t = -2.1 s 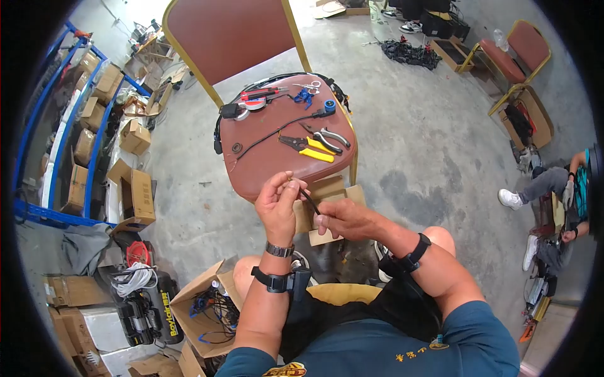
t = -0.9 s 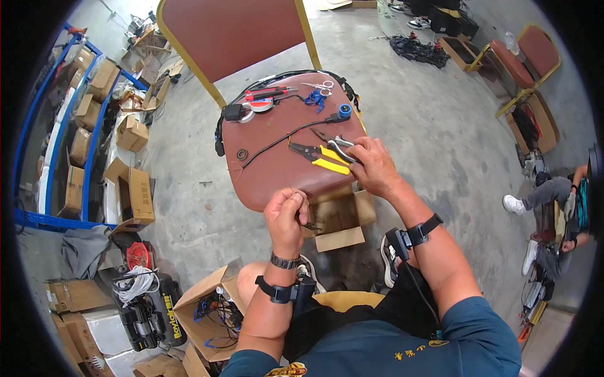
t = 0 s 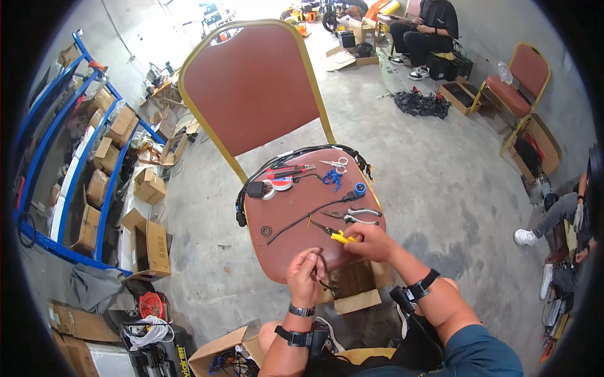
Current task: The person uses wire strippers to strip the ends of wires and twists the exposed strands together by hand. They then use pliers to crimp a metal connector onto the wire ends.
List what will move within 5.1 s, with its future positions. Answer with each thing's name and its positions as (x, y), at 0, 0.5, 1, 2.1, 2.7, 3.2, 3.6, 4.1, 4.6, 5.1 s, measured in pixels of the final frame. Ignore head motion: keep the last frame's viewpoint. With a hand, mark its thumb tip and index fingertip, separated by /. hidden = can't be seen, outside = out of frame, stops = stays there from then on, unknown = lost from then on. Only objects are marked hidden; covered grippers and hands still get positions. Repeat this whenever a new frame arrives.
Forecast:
yellow-handled wire strippers: (334, 235) (359, 241) (373, 266) (365, 286) (367, 280) (341, 250) (326, 239) stops
short black cable: (320, 281) (331, 275) (345, 260) (346, 288) (349, 288) (341, 308) (328, 291) (342, 288) (351, 287) (348, 289)
left hand: (312, 255)/(318, 250) (320, 254)/(328, 250) (346, 264)/(348, 256) (348, 292)/(349, 286) (351, 291)/(352, 287) (338, 284)/(345, 289) (322, 271)/(328, 276) (342, 261)/(346, 270) (357, 266)/(360, 263) (355, 267)/(358, 264)
right hand: (347, 247)/(346, 236) (359, 256)/(352, 252) (376, 282)/(367, 264) (370, 304)/(363, 285) (374, 296)/(370, 279) (354, 262)/(349, 247) (340, 245)/(334, 233) (352, 263)/(349, 258) (370, 256)/(368, 254) (372, 249)/(372, 249)

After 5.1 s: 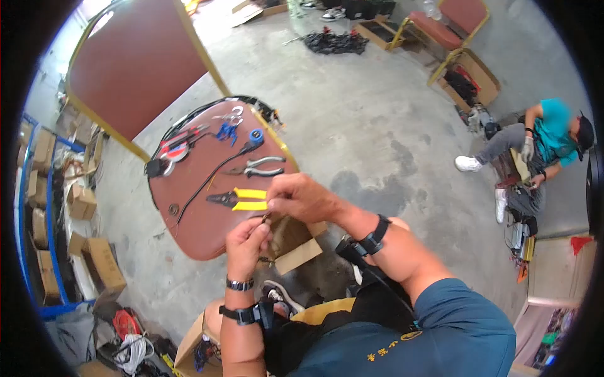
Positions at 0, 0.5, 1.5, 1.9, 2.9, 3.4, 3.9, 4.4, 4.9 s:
grey-handled needle-nose pliers: (252, 169) (252, 169) (252, 169) (251, 170) (269, 214) (276, 241) (281, 248) (270, 253) (268, 258)
short black cable: (261, 254) (262, 242) (241, 247) (233, 251) (246, 255) (255, 251) (259, 257) (259, 270) (263, 279)
left hand: (264, 227)/(268, 222) (262, 225)/(265, 221) (235, 223)/(244, 223) (224, 222)/(232, 216) (231, 228)/(236, 220) (240, 248)/(236, 239) (248, 258)/(244, 249) (237, 266)/(236, 258) (243, 273)/(254, 268)
right hand: (272, 203)/(274, 203) (271, 204)/(261, 193) (268, 191)/(257, 178) (272, 179)/(260, 164) (278, 232)/(266, 225) (289, 259)/(274, 255) (291, 267)/(277, 257) (273, 270)/(271, 265) (277, 281)/(274, 274)

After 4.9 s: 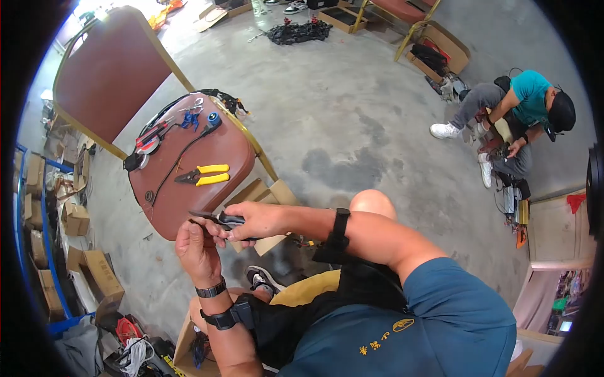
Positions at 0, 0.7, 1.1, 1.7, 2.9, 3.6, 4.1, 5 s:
grey-handled needle-nose pliers: (224, 221) (224, 218) (226, 223) (225, 220) (209, 157) stops
short black cable: (211, 233) (211, 230) (209, 238) (208, 240) (186, 217) (219, 255) (258, 277) (267, 271)
left hand: (192, 226)/(203, 223) (192, 223)/(204, 218) (176, 228)/(188, 223) (173, 240)/(181, 235) (180, 216)/(188, 216) (199, 231)/(207, 231) (261, 285)/(270, 279) (274, 286)/(278, 279)
right hand: (230, 239)/(228, 234) (228, 236)/(230, 230) (232, 238)/(231, 232) (233, 235)/(233, 230) (217, 166)/(206, 151) (229, 223)/(215, 207) (269, 289)/(262, 284) (259, 254)/(258, 241)

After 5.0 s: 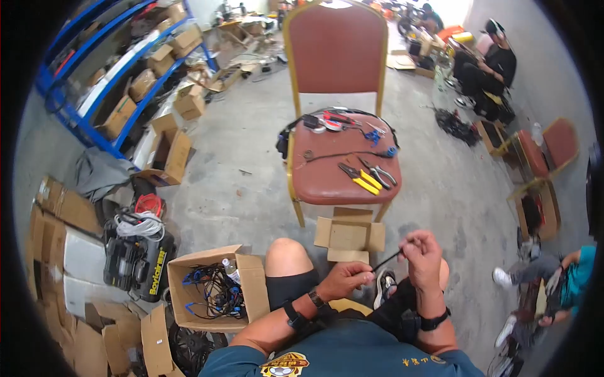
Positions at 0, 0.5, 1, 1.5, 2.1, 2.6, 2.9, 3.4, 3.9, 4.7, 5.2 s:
short black cable: (385, 261) (390, 257) (390, 254) (375, 250) (311, 223) (302, 233) (298, 221) (303, 216) (318, 216) (315, 221) (321, 230)
left hand: (369, 275)/(373, 274) (367, 279)/(369, 276) (371, 274)/(372, 272) (366, 267)/(368, 267) (301, 212)/(313, 211) (295, 206)/(304, 209) (293, 205)/(308, 204) (300, 213)/(324, 218) (325, 230)/(342, 241) (338, 231)/(344, 230) (343, 240)/(343, 234)
right hand: (404, 245)/(407, 239) (414, 238)/(409, 233) (414, 236)/(410, 236) (405, 246)/(420, 211) (364, 259)/(357, 262) (334, 290)/(334, 288) (338, 280)/(339, 283) (347, 275)/(341, 280) (338, 280)/(337, 285) (346, 269)/(343, 277) (356, 266)/(350, 271)

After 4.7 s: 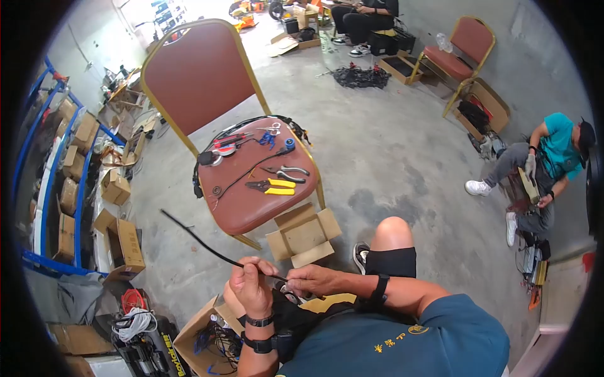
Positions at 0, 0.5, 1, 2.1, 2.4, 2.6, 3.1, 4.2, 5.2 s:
short black cable: (231, 262) (241, 267) (254, 275) (249, 272) (249, 271) (249, 267) (258, 269) stops
left hand: (249, 266)/(257, 259) (265, 266)/(262, 260) (275, 275)/(271, 268) (249, 268)/(247, 263) (242, 269)/(239, 263) (243, 265)/(238, 261) (278, 270)/(281, 267) (222, 260)/(229, 248) (224, 247)/(228, 242)
right hand: (290, 286)/(294, 292) (296, 279)/(296, 285) (301, 281)/(299, 290) (295, 280)/(295, 286) (296, 284)/(295, 291) (295, 288)/(293, 295) (302, 281)/(304, 288) (312, 285)/(307, 280) (327, 257)/(323, 252)

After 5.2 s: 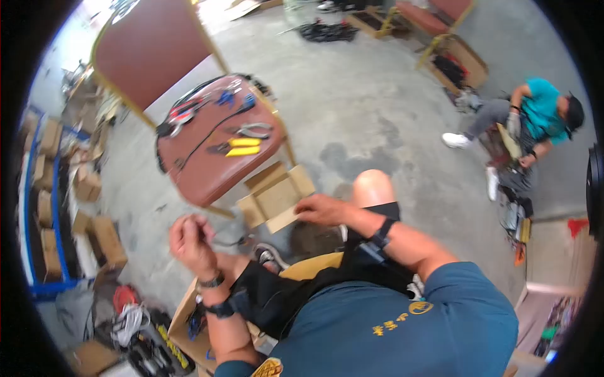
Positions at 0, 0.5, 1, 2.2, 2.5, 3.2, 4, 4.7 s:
yellow-handled wire strippers: (229, 148) (229, 148) (229, 148) (229, 147) (228, 149) (241, 145) (256, 162) (245, 163)
short black cable: (225, 243) (216, 221) (216, 211) (224, 196) (223, 192) (224, 202) (240, 217) (238, 213)
left hand: (185, 222)/(189, 216) (200, 177)/(202, 172) (203, 171)/(205, 167) (220, 160)/(225, 160) (217, 159)/(224, 158) (213, 163)/(218, 161) (225, 172)/(230, 167) (230, 169)/(234, 168)
right hand: (301, 217)/(297, 213) (253, 152)/(248, 147) (245, 152)/(239, 145) (240, 150)/(239, 146) (244, 149)/(241, 139) (246, 153)/(236, 146) (267, 173)/(255, 162) (266, 163)/(248, 153)

